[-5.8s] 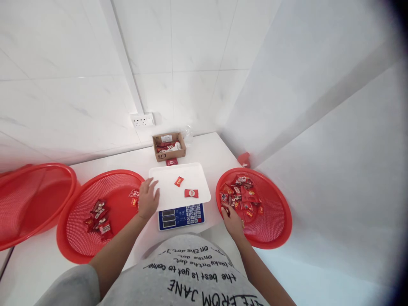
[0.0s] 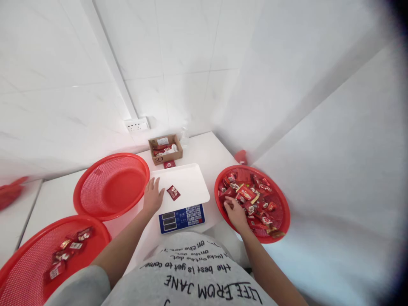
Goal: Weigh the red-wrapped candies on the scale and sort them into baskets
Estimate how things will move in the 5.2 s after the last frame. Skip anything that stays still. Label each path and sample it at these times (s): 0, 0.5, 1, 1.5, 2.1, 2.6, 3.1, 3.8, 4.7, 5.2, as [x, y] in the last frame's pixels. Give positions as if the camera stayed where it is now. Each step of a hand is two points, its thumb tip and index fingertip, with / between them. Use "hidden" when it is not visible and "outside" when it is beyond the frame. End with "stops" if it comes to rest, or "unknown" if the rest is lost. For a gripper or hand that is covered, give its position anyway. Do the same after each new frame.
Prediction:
dark red wrapped candy: hidden hidden hidden hidden hidden [201, 184] [173, 192] [173, 192] [173, 192] [174, 181]
dark red wrapped candy: hidden hidden hidden hidden hidden [209, 196] [204, 189] [199, 181] [182, 191] hidden
yellow wrapped candy: hidden hidden hidden hidden [246, 206] [221, 205] [201, 197] [192, 191] stops
left hand: [163, 188]/[159, 179] [145, 185]/[145, 177] [175, 205]/[175, 194] [173, 212]/[174, 204] [173, 212]/[175, 204] [172, 213]/[173, 205] [170, 215]/[172, 206] [174, 215]/[176, 207] [175, 208]/[175, 196] [191, 197]/[187, 181]
right hand: [225, 203]/[224, 198] [226, 207]/[224, 194] [236, 203]/[230, 199] [230, 210]/[227, 199] [245, 189]/[247, 187] [208, 187]/[209, 189] [193, 181]/[193, 178] [203, 175]/[201, 174] [188, 191]/[188, 183] [216, 206]/[220, 197]

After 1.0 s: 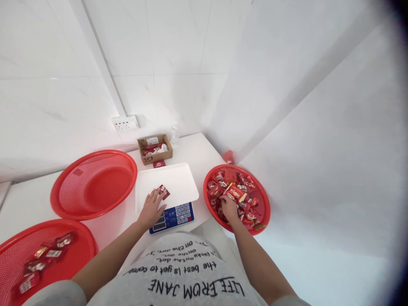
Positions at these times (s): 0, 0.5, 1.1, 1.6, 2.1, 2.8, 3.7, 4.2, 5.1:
dark red wrapped candy: hidden hidden hidden [188, 177] [161, 185] [161, 185] [161, 185] [163, 177] [165, 179]
dark red wrapped candy: hidden hidden hidden [198, 194] [194, 187] [189, 180] [172, 190] hidden hidden
yellow wrapped candy: hidden hidden [233, 202] [209, 202] [191, 195] [182, 189] [179, 193] [180, 192] [173, 195]
left hand: [165, 204]/[165, 193] [163, 211]/[164, 203] [163, 211]/[164, 203] [161, 212]/[162, 205] [159, 214]/[162, 206] [163, 214]/[165, 206] [164, 207]/[165, 196] [181, 195]/[177, 180] [172, 201]/[176, 188]
right hand: [224, 200]/[218, 196] [218, 207]/[216, 197] [232, 186]/[233, 184] [198, 185]/[198, 187] [183, 179]/[183, 177] [193, 173]/[191, 173] [178, 189]/[178, 182] [205, 203]/[209, 195] [205, 205]/[208, 196]

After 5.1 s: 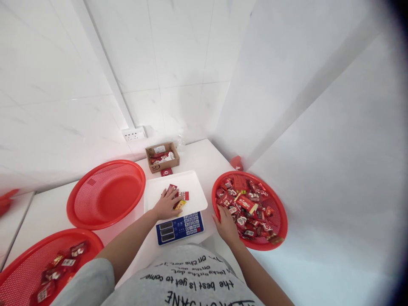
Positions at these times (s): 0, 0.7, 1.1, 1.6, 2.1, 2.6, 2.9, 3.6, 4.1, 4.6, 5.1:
dark red wrapped candy: hidden [161, 199] [162, 197] [164, 195] [164, 194] [166, 193] [164, 192] [163, 193] [158, 196] [144, 195] [136, 199]
red and white wrapped candy: [184, 196] [183, 197] [182, 204] stops
yellow wrapped candy: [181, 204] [180, 201] [176, 204] [170, 208] stops
left hand: [180, 210]/[184, 197] [183, 199]/[179, 189] [183, 207]/[185, 193] [149, 198]/[146, 189] [163, 197]/[162, 192] [165, 196]/[163, 196] [164, 195]/[161, 195] [163, 191]/[161, 191] [161, 195]/[158, 193] [144, 192]/[143, 192] [136, 194]/[134, 193]

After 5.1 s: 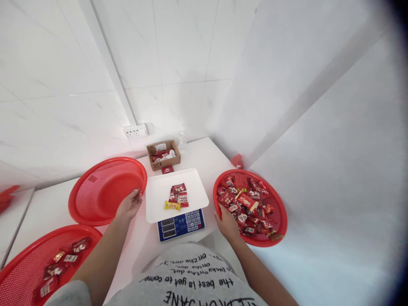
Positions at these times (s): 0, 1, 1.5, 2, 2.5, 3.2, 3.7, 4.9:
yellow wrapped candy: [172, 206] [172, 206] [172, 206] [172, 206] [175, 207] [140, 192] [135, 190] [139, 182]
left hand: [138, 191]/[136, 190] [137, 193]/[134, 189] [137, 194]/[134, 188] [166, 204]/[167, 198] [174, 208]/[176, 206] [140, 190]/[143, 190] [137, 188]/[139, 188] [172, 199]/[171, 193]

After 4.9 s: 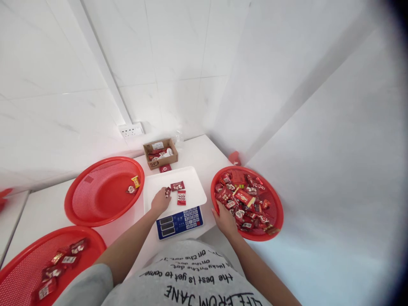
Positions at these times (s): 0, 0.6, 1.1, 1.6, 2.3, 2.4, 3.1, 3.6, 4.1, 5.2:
dark red wrapped candy: [178, 186] [178, 186] [178, 186] [178, 186] [176, 189] [176, 189] [186, 191] [171, 192] [127, 196] hidden
dark red wrapped candy: [168, 192] [134, 191] [132, 192] [125, 187] stops
red and white wrapped candy: [182, 198] [182, 198] [182, 198] [182, 198] [182, 198] [182, 198] [188, 202] [173, 191] [128, 199] [126, 200]
left hand: [170, 197]/[169, 191] [136, 185]/[135, 185] [135, 191]/[131, 187] [170, 189]/[171, 187] [180, 193]/[178, 191] [180, 194]/[178, 191] [191, 201]/[187, 190] [169, 195]/[172, 190] [131, 197]/[129, 191] [167, 208]/[166, 200]
right hand: [214, 209]/[217, 200] [214, 209]/[217, 200] [215, 209]/[217, 200] [214, 209]/[217, 200] [214, 209]/[217, 200] [214, 209]/[217, 200] [214, 209]/[217, 200] [214, 209]/[217, 200] [214, 206]/[216, 199] [225, 211]/[228, 194]

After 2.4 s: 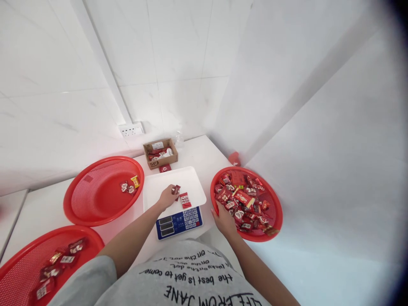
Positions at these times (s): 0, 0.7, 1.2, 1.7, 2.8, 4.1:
dark red wrapped candy: [175, 190] [186, 191] [171, 192] [126, 196] hidden hidden
red and white wrapped candy: [185, 201] [188, 202] [173, 192] [127, 198] stops
handful of red wrapped candies: hidden hidden hidden hidden [231, 197] [205, 195]
left hand: [179, 194]/[178, 191] [191, 201]/[187, 190] [169, 195]/[172, 190] [131, 196]/[128, 191] [166, 208]/[166, 200] [188, 205]/[187, 200]
right hand: [214, 209]/[217, 200] [214, 209]/[216, 201] [214, 209]/[217, 201] [213, 207]/[215, 199] [224, 211]/[227, 195] [204, 186]/[206, 184]

